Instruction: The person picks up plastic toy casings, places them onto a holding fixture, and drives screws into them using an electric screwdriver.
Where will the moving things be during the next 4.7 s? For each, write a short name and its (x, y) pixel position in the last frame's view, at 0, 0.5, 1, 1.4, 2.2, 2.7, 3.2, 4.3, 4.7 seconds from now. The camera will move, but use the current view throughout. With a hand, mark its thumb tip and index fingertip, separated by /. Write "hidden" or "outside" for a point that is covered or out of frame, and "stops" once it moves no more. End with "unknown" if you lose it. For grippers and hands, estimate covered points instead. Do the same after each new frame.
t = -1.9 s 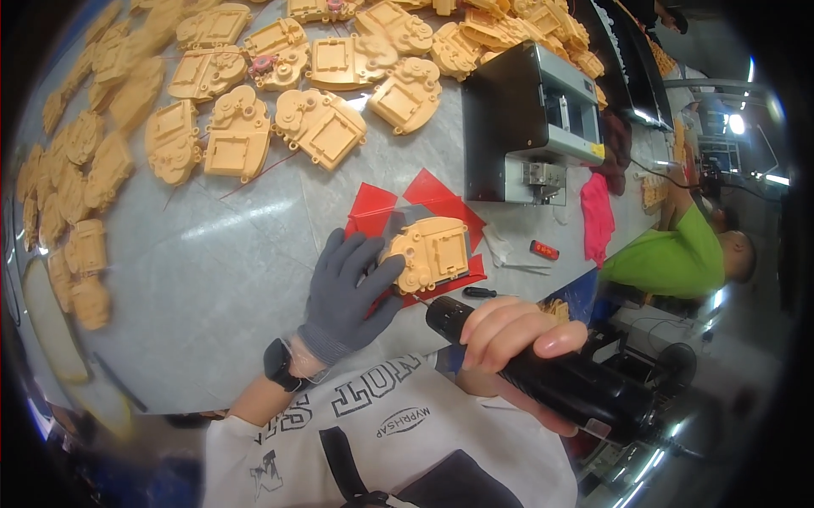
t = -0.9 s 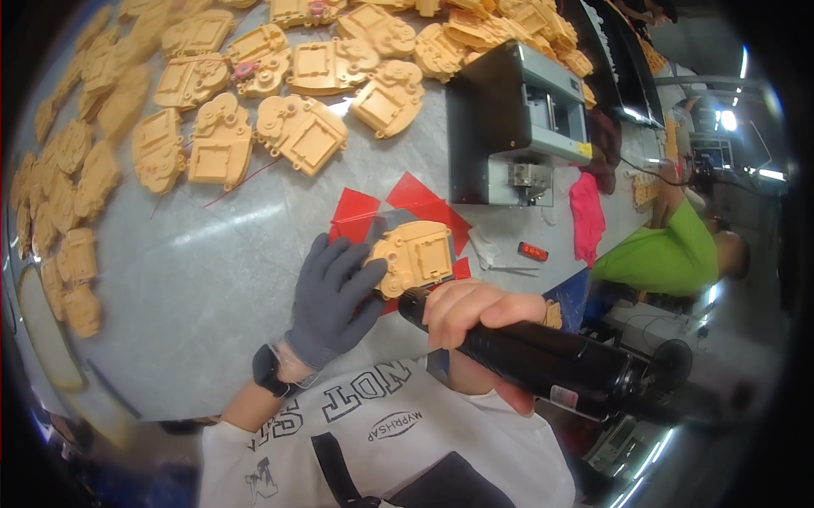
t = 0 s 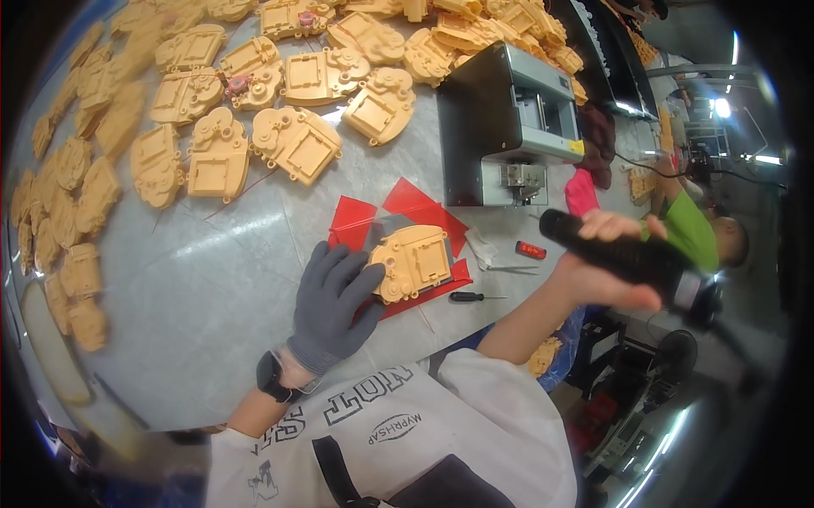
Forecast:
black electric screwdriver: (626, 259) (608, 252) (549, 292) (528, 271) (520, 258) (583, 288) (599, 293) (569, 294) (566, 305)
yellow plastic toy casing: (411, 262) (411, 262) (411, 262) (411, 262) (411, 262) (408, 263) (401, 298) hidden hidden
yellow plastic toy casing: (86, 324) (86, 324) (86, 324) (86, 324) (86, 324) (86, 324) (86, 324) (91, 323) (276, 302)
left hand: (372, 305)/(377, 270) (375, 306)/(379, 271) (375, 304)/(378, 273) (374, 304)/(381, 270) (379, 315)/(381, 271) (378, 307)/(356, 259) (361, 319)/(376, 290) (108, 321)/(85, 322) (293, 318)/(271, 299)
right hand: (653, 327)/(653, 215) (650, 308)/(624, 213) (577, 391)/(542, 227) (563, 376)/(512, 214) (528, 364)/(485, 207) (627, 350)/(606, 245) (647, 350)/(636, 247) (594, 317)/(589, 256) (589, 324)/(580, 268)

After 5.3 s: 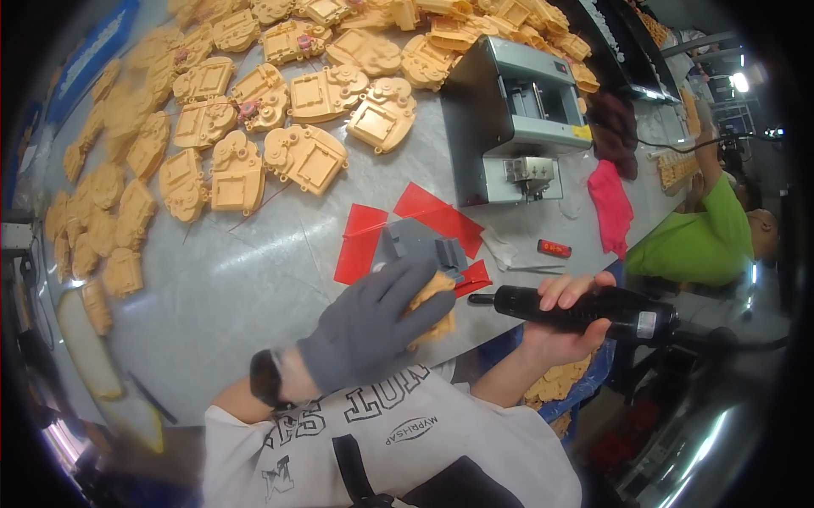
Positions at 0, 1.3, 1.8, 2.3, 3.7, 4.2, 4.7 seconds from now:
black electric screwdriver: (585, 311) (628, 176) (572, 322) (565, 318) (627, 211) (527, 361) (508, 352)
yellow plastic toy casing: (430, 309) (418, 263) stops
left hand: (408, 339)/(448, 291) (367, 287)/(359, 252) (380, 295)/(376, 268) (366, 291)/(364, 264) (383, 296)/(387, 272) stops
right hand: (609, 331)/(603, 272) (619, 149)/(618, 143) (554, 357)/(569, 283) (541, 341)/(555, 279) (607, 191)/(621, 174) (489, 389)/(519, 333) (461, 369)/(496, 325)

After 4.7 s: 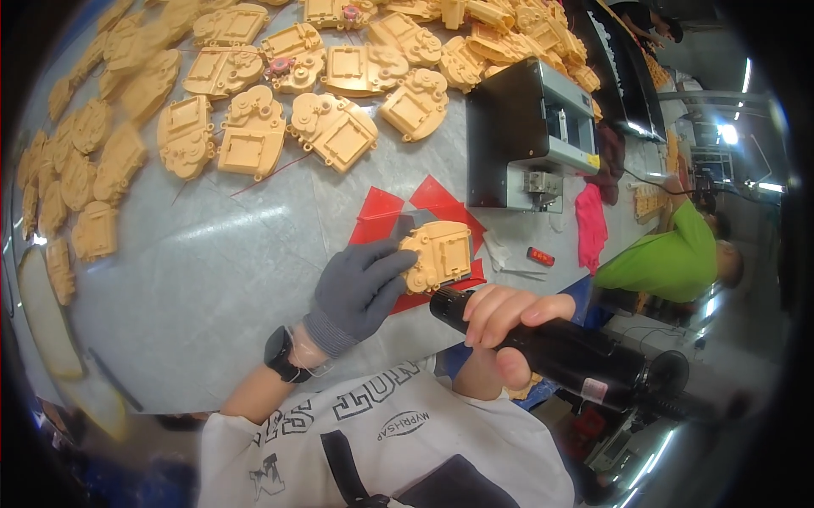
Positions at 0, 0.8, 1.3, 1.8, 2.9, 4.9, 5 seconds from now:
black electric screwdriver: (544, 342) (540, 333) (638, 214) (642, 236) (577, 258) (543, 248) (547, 248)
right hand: (499, 357)/(535, 317) (466, 338)/(514, 308) (627, 192)/(641, 182) (627, 208)/(649, 195) (510, 253)/(549, 205) (450, 233)/(500, 201) (463, 233)/(510, 203)

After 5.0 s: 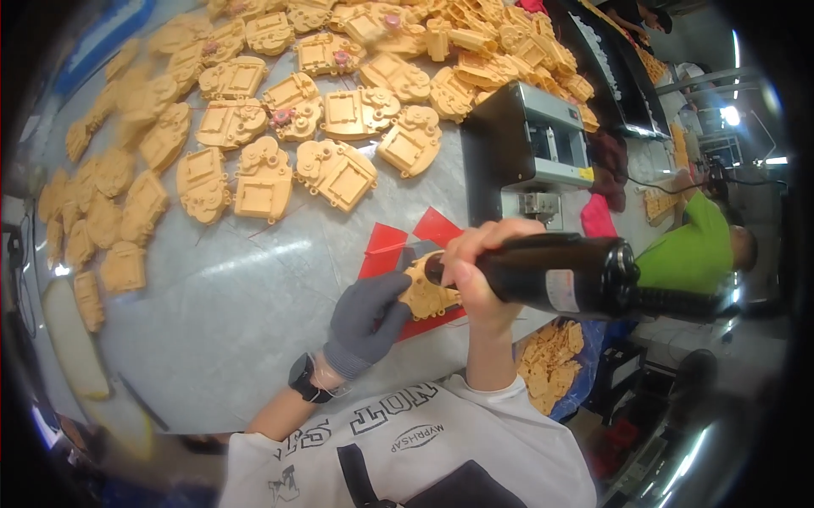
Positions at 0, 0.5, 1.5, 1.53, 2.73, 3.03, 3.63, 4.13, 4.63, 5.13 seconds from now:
black electric screwdriver: (532, 271) (593, 341) (562, 304) (557, 309) (589, 343) (586, 338) (640, 294) (627, 230) (584, 324) (578, 314)
yellow plastic toy casing: (123, 267) (123, 267) (123, 267) (123, 267) (451, 283) (446, 282) (452, 277) (439, 283) stops
left hand: (402, 307)/(401, 280) (434, 294)/(416, 242) (154, 441)/(126, 437) (135, 418)/(94, 418) (443, 313)/(458, 254) (438, 332)/(447, 264) (459, 281)/(459, 234) (384, 305)/(389, 277) (398, 318)/(406, 289) (400, 320)/(409, 290)
right hand: (452, 263)/(493, 232) (601, 346)/(617, 308) (574, 300)/(578, 273) (569, 301)/(573, 274) (585, 334)/(602, 314) (580, 330)/(596, 308) (639, 280)/(659, 252) (599, 214)/(618, 198) (547, 336)/(578, 295) (535, 314)/(568, 280)

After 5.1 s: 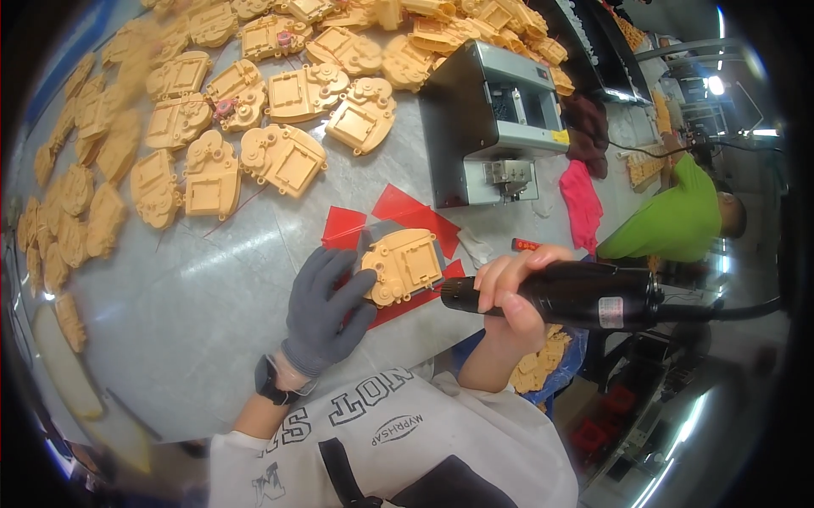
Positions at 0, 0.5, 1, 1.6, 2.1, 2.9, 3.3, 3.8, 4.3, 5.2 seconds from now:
black electric screwdriver: (555, 295) (559, 303) (534, 326) (533, 325) (529, 328) (529, 322) (564, 324) (545, 309) (535, 313) (608, 264)
left hand: (365, 307)/(369, 275) (366, 308)/(368, 276) (374, 326)/(374, 312) (370, 327)/(375, 318) (370, 327)/(375, 320) (375, 326)/(378, 307) (378, 315)/(375, 272) (375, 320)/(376, 273) (370, 318)/(372, 271) (375, 313)/(378, 270)
right hand: (505, 296)/(541, 256) (515, 305)/(552, 260) (507, 357)/(533, 297) (510, 353)/(532, 293) (500, 352)/(534, 295) (512, 347)/(535, 290) (528, 329)/(582, 272) (485, 312)/(527, 262) (466, 307)/(511, 277) (591, 258)/(616, 224)

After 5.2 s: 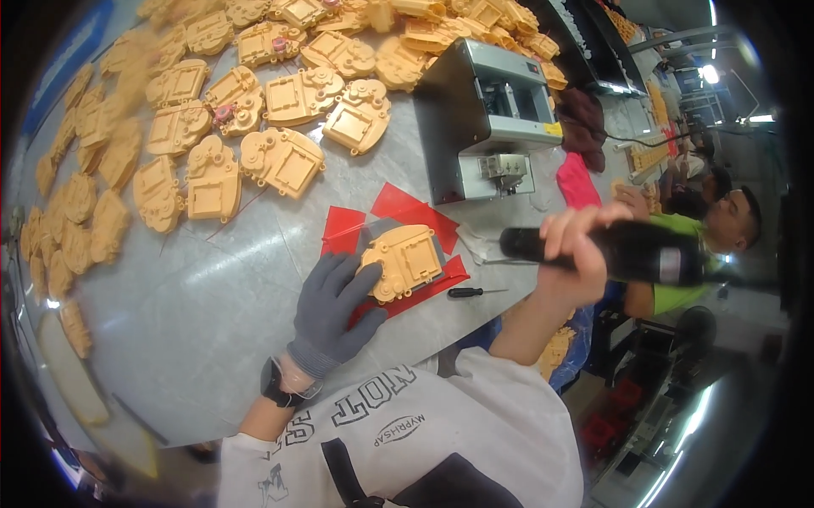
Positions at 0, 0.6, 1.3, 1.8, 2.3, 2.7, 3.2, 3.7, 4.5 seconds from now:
black electric screwdriver: (602, 250) (501, 343) (486, 334) (604, 182) (525, 266) (504, 251) (496, 245) (496, 233) (479, 220)
right hand: (584, 245)/(608, 211) (424, 355)/(457, 325) (402, 338)/(438, 306) (572, 166)/(590, 153) (443, 273)/(497, 204) (436, 259)/(474, 184) (415, 247)/(463, 196) (414, 234)/(459, 188) (409, 223)/(442, 176)

